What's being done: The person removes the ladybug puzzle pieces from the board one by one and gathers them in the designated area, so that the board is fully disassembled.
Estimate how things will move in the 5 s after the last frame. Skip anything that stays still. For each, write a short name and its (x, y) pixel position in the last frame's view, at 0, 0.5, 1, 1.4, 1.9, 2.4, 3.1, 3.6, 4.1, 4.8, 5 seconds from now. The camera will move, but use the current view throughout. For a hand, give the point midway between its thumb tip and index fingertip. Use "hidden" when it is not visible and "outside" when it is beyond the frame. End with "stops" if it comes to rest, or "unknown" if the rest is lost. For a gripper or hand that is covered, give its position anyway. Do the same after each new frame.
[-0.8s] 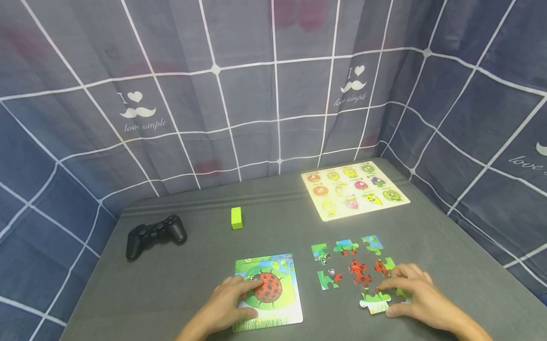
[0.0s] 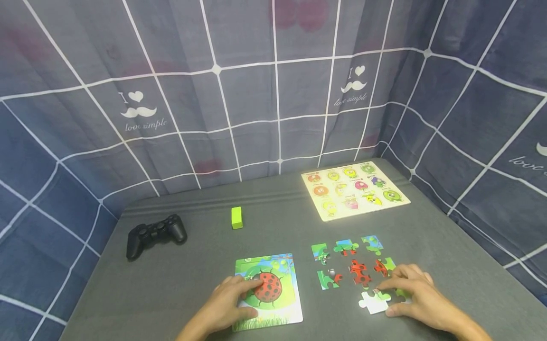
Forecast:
left hand: (259, 302) (259, 302) (259, 303) (259, 302) (259, 303) (259, 303) (259, 302) (253, 308) (247, 315) stops
right hand: (382, 307) (383, 306) (381, 307) (382, 308) (381, 307) (343, 301) (254, 329) (252, 331) (252, 328) stops

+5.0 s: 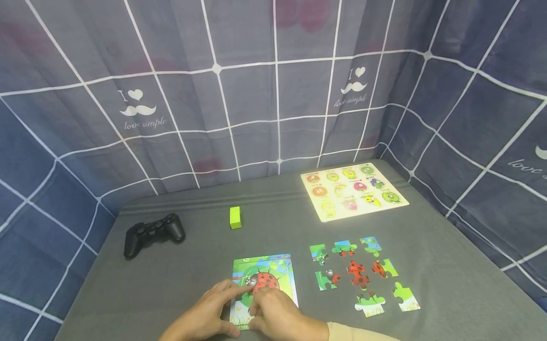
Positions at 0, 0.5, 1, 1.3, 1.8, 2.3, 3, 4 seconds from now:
green jigsaw corner piece with pale grass: (242, 315) (268, 316) (346, 318) (345, 318) (338, 316) stops
right hand: (247, 327) (275, 329) (356, 322) (349, 321) (343, 325) stops

